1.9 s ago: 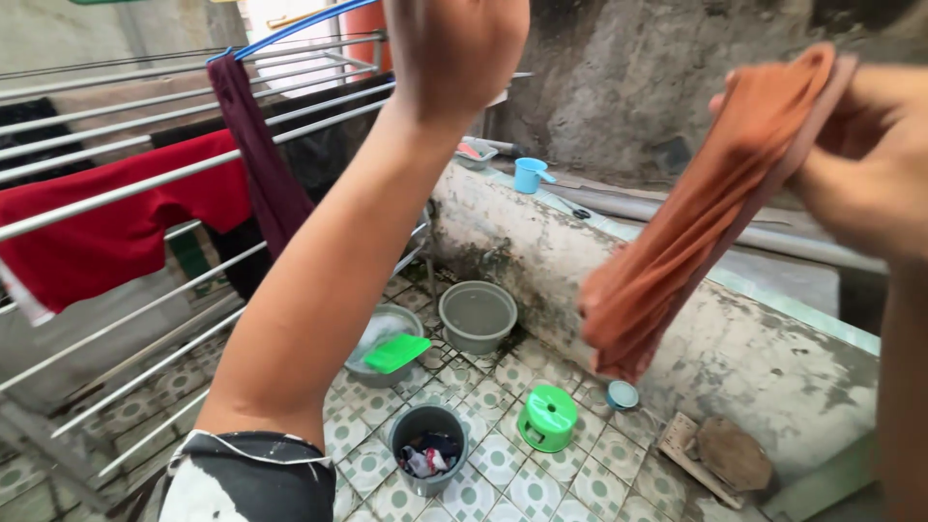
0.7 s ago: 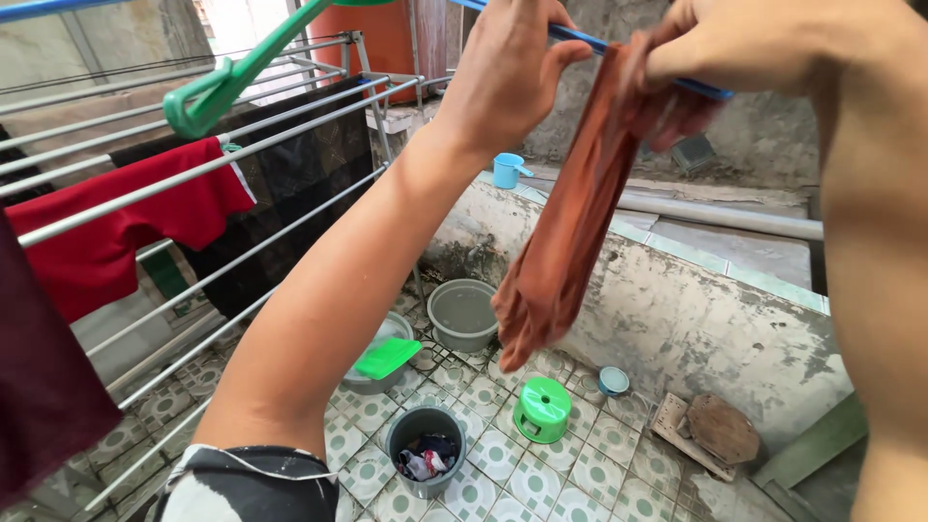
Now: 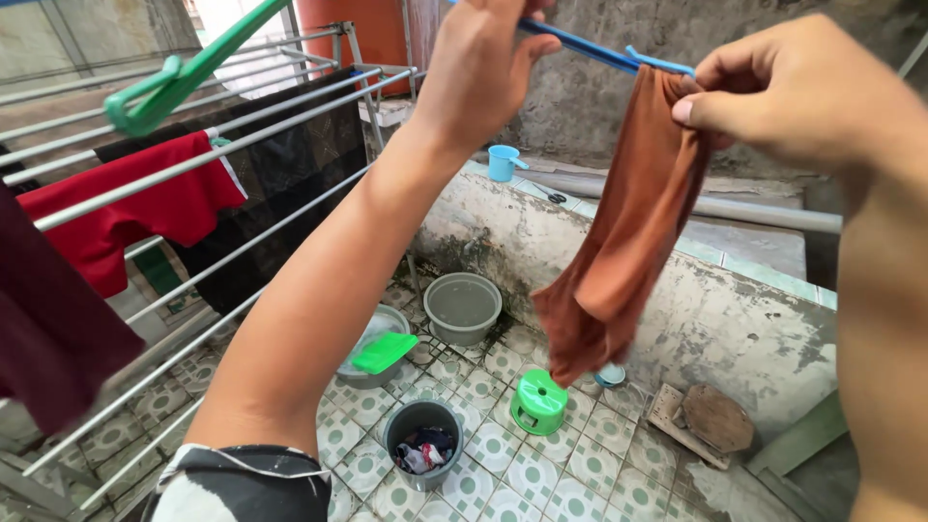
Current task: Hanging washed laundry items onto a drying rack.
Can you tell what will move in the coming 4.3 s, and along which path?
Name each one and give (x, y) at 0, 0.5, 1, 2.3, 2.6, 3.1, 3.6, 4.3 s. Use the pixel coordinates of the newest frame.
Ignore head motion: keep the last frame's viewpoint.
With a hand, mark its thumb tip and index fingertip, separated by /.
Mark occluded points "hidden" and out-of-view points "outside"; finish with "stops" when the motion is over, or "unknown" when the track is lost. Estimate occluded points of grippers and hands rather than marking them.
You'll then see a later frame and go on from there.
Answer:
rust-orange underwear: (631, 225) (419, 251) stops
dark grey laundry bucket: (423, 442) (423, 442) (423, 442) (423, 442) (423, 442) (365, 490) (402, 487) (438, 512)
bunch of navy, white and pink clothes: (423, 451) (423, 451) (423, 451) (423, 451) (423, 451) (423, 451) (423, 451) (446, 519)
left hand: (555, 33)/outside (437, 389)/(419, 350) (439, 510)/(432, 510) (459, 500)/(451, 498) (464, 496)/(461, 496) (465, 507)/(463, 506) (465, 505)/(463, 505) outside
right hand: (680, 116)/(684, 119) (627, 432)/(630, 412) (553, 470)/(549, 463) (564, 487)/(559, 481) (570, 485)/(563, 484) (424, 521)/(425, 495) (461, 489)/(452, 471) (477, 505)/(473, 512)

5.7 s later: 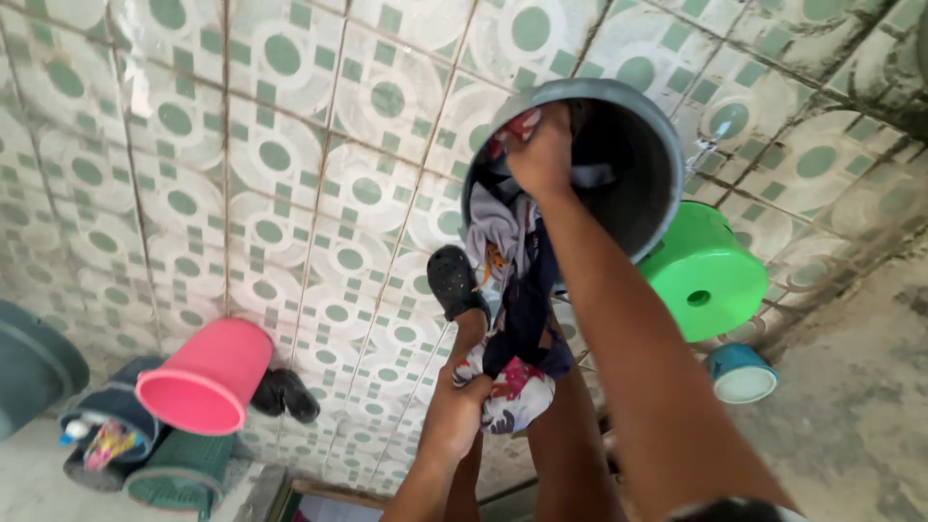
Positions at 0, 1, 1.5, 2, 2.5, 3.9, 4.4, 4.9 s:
bunch of navy, white and pink clothes: (510, 319) (462, 342) stops
red and purple tie-dye shirt: (515, 133) outside hidden hidden hidden hidden hidden hidden
left hand: (490, 379)/(494, 346) outside unknown

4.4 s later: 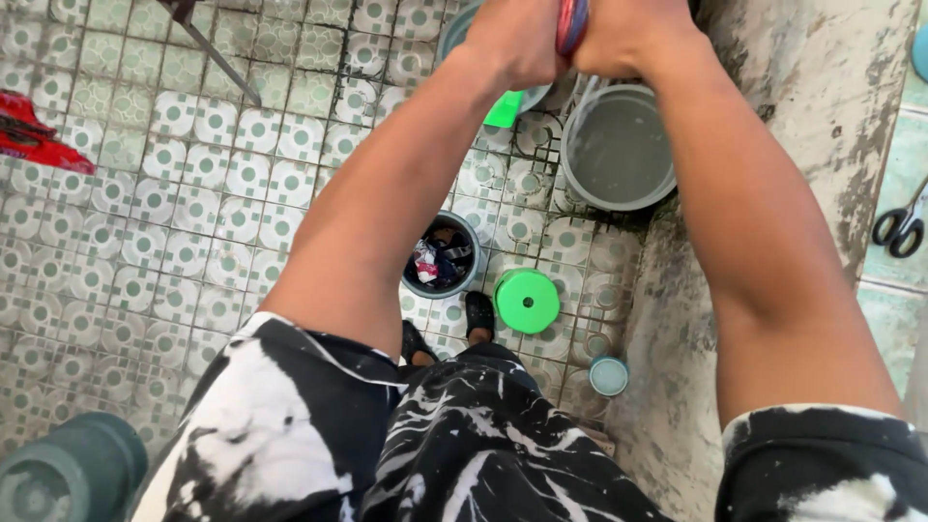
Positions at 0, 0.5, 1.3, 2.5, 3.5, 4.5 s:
red and purple tie-dye shirt: (571, 26) (395, 198) outside outside outside outside
left hand: (548, 56)/(544, 32) (386, 221)/(358, 188) outside outside outside outside

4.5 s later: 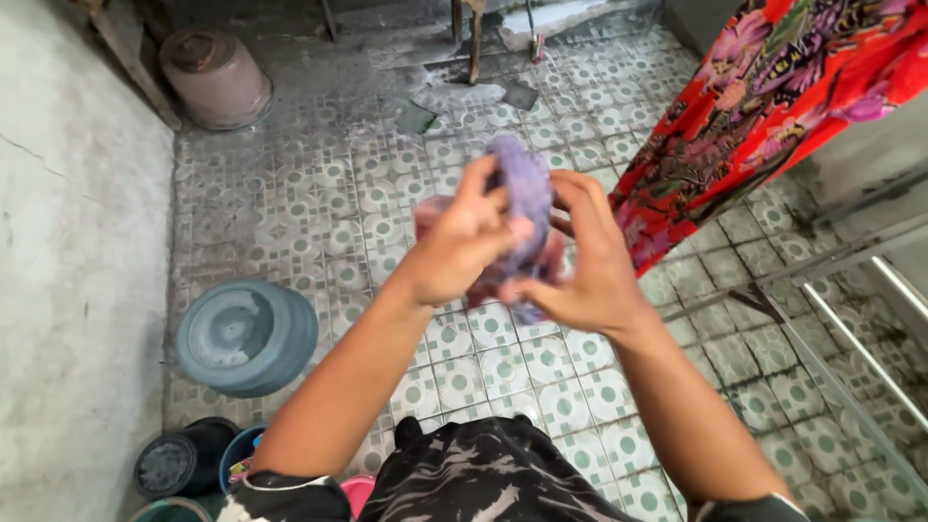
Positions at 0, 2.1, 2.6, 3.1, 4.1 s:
red and purple tie-dye shirt: (510, 225) (561, 157) (488, 141) (446, 150) (551, 232)
right hand: (542, 240)/(559, 184) (749, 64)/(776, 48) (443, 266)/(456, 250) (512, 190)/(515, 182) (642, 141)/(660, 139)

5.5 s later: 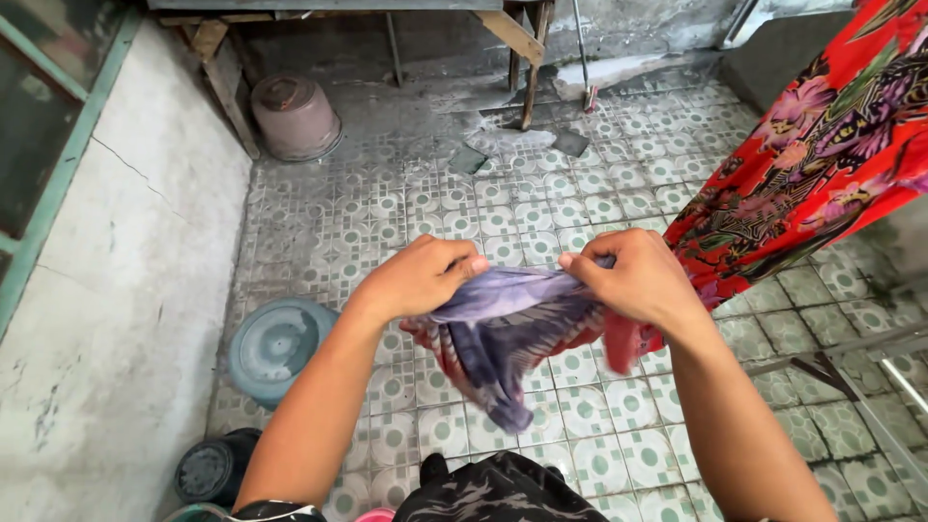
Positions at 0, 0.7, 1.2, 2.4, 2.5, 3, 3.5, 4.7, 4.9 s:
red and purple tie-dye shirt: (508, 331) (547, 311) (580, 330) (516, 327) (510, 322) (566, 311) (554, 316) (439, 310) (421, 315)
metal wire hanger: hidden hidden hidden hidden hidden hidden hidden outside (435, 216)
left hand: (486, 276)/(474, 274) (500, 231)/(490, 231) (546, 311)/(533, 300) (528, 279)/(543, 264) (524, 273)/(528, 260) (476, 278)/(473, 253) (475, 270)/(468, 263) (431, 208)/(450, 231) (400, 183)/(448, 187)
right hand: (568, 260)/(584, 266) (571, 231)/(573, 247) (640, 202)/(635, 223) (561, 272)/(564, 272) (561, 268)/(563, 271) (697, 201)/(689, 218) (737, 170)/(731, 188) outside (453, 229)/(465, 227)

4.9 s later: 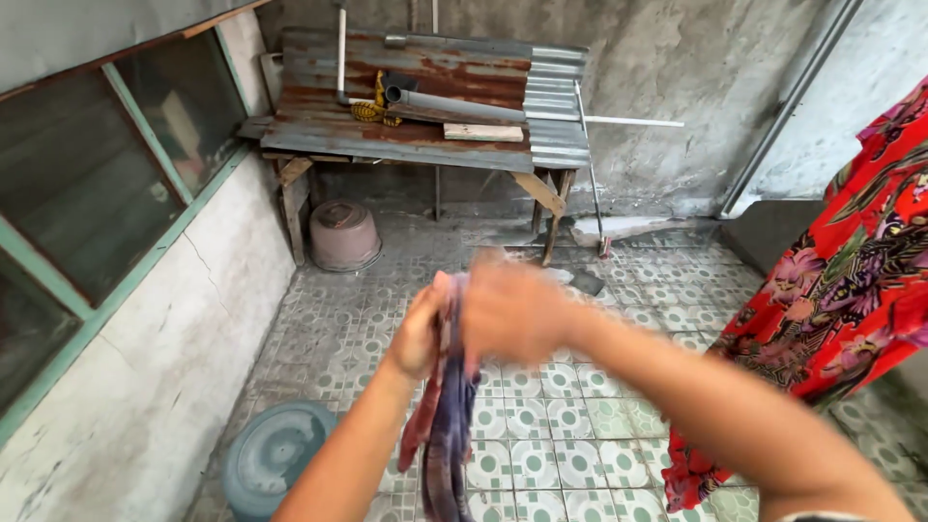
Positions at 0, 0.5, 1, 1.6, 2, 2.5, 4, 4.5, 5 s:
red and purple tie-dye shirt: (447, 399) (486, 426) (460, 399) (473, 377) (474, 409) (468, 412) (532, 397) (542, 370) (540, 323)
metal wire hanger: (467, 312) (474, 340) (555, 336) (551, 334) (509, 322) (448, 315) (611, 315) (592, 310) (543, 272)
left hand: (444, 282)/(481, 288) (491, 348)/(510, 344) (414, 339)/(460, 317) (480, 355)/(483, 326) (469, 339)/(474, 336) (401, 321)/(413, 320) (449, 320)/(431, 293) (499, 296)/(488, 296) (468, 254)/(468, 257)
right hand: (482, 323)/(491, 324) (542, 325)/(565, 251) (696, 289)/(726, 306) (617, 331)/(659, 345) (535, 359)/(508, 319) (599, 348)/(595, 332) (638, 306)/(653, 314) (613, 313)/(631, 319) (657, 332)/(675, 317)

